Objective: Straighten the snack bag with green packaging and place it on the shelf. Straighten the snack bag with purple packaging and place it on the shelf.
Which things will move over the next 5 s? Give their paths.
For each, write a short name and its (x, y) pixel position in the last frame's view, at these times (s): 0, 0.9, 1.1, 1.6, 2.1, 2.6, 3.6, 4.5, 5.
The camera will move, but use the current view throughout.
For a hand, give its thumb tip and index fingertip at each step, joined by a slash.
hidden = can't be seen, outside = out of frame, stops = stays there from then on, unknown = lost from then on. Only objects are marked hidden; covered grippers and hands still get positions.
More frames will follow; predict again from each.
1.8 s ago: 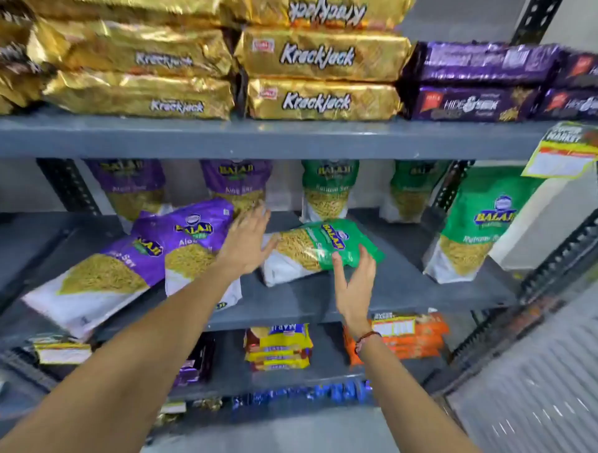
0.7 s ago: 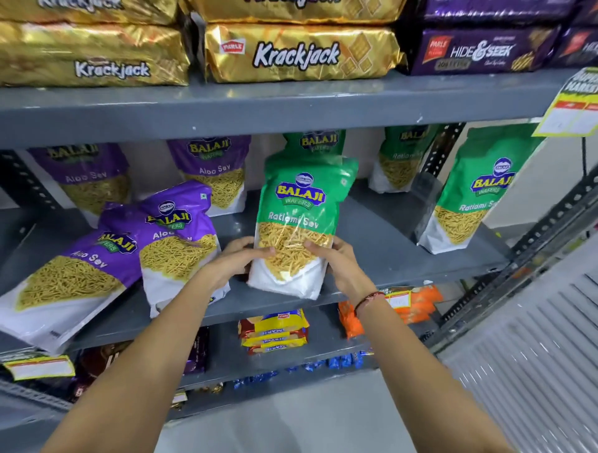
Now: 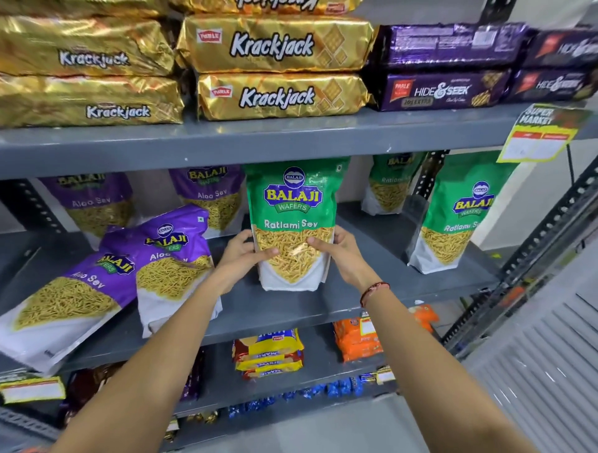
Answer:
green Balaji Ratlami Sev bag: (293, 222) (346, 217) (350, 216) (359, 218) stops
purple Balaji Aloo Sev bag: (172, 266) (172, 266) (172, 266) (172, 266) (175, 269) (178, 250) (257, 230) (243, 229) (243, 229)
purple Balaji Aloo Sev bag: (73, 299) (73, 299) (73, 299) (73, 299) (73, 299) (73, 299) (73, 299) (73, 299) (103, 289)
left hand: (277, 253)/(268, 239) (341, 270)/(324, 252) (343, 269)/(324, 251) (264, 253)/(249, 239) (168, 294)/(170, 305) (185, 316)/(171, 289) (253, 288)/(237, 263) (151, 285)/(139, 271) (43, 298)/(28, 298)
right hand: (307, 243)/(308, 228) (361, 243)/(359, 233) (363, 247)/(359, 241) (330, 255)/(332, 256) (195, 285)/(204, 283) (207, 313)/(213, 276) (268, 287)/(279, 256) (226, 291)/(229, 289) (99, 301)/(119, 311)

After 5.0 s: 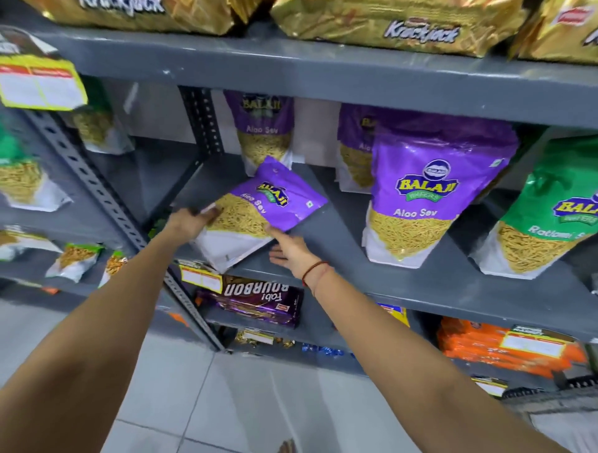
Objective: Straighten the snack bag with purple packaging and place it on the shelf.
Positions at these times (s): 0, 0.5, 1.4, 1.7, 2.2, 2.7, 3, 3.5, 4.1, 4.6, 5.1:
purple Balaji Aloo Sev bag: (425, 194) (425, 194) (425, 194) (425, 194) (425, 194) (425, 194) (425, 194) (425, 194) (389, 197) (382, 197) (376, 198)
purple Balaji Aloo Sev bag: (250, 213) (259, 197) (257, 176) (252, 176) (239, 175) (226, 174) (224, 173) stops
left hand: (221, 209)/(205, 205) (240, 237)/(235, 218) (248, 229)/(236, 198) (244, 232)/(231, 204) (229, 243)/(224, 218) (221, 242)/(213, 218) (220, 242)/(210, 217) (315, 249)/(311, 231) (352, 259)/(342, 238) (349, 259)/(337, 238) (345, 261)/(334, 239)
right hand: (263, 226)/(270, 238) (261, 236)/(276, 215) (266, 226)/(285, 197) (260, 229)/(280, 204) (246, 243)/(268, 227) (240, 245)/(261, 227) (241, 248)/(265, 221) (392, 258)/(432, 253) (374, 259)/(397, 239) (371, 259)/(393, 241) (368, 260)/(389, 243)

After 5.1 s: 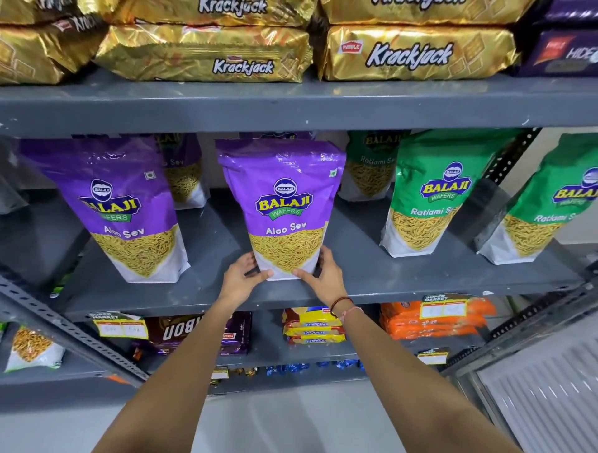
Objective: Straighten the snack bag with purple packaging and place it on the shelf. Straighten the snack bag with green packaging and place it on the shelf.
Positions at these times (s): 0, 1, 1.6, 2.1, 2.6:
green Balaji Ratlami Sev bag: (437, 195) (418, 197) (416, 206) stops
left hand: (272, 274)/(261, 255) (410, 254)/(389, 234) (406, 261)/(389, 243) (397, 267)/(380, 244) (396, 270)/(372, 243)
right hand: (292, 268)/(311, 248) (423, 240)/(438, 220) (423, 256)/(440, 237) (421, 259)/(435, 239) (420, 264)/(438, 243)

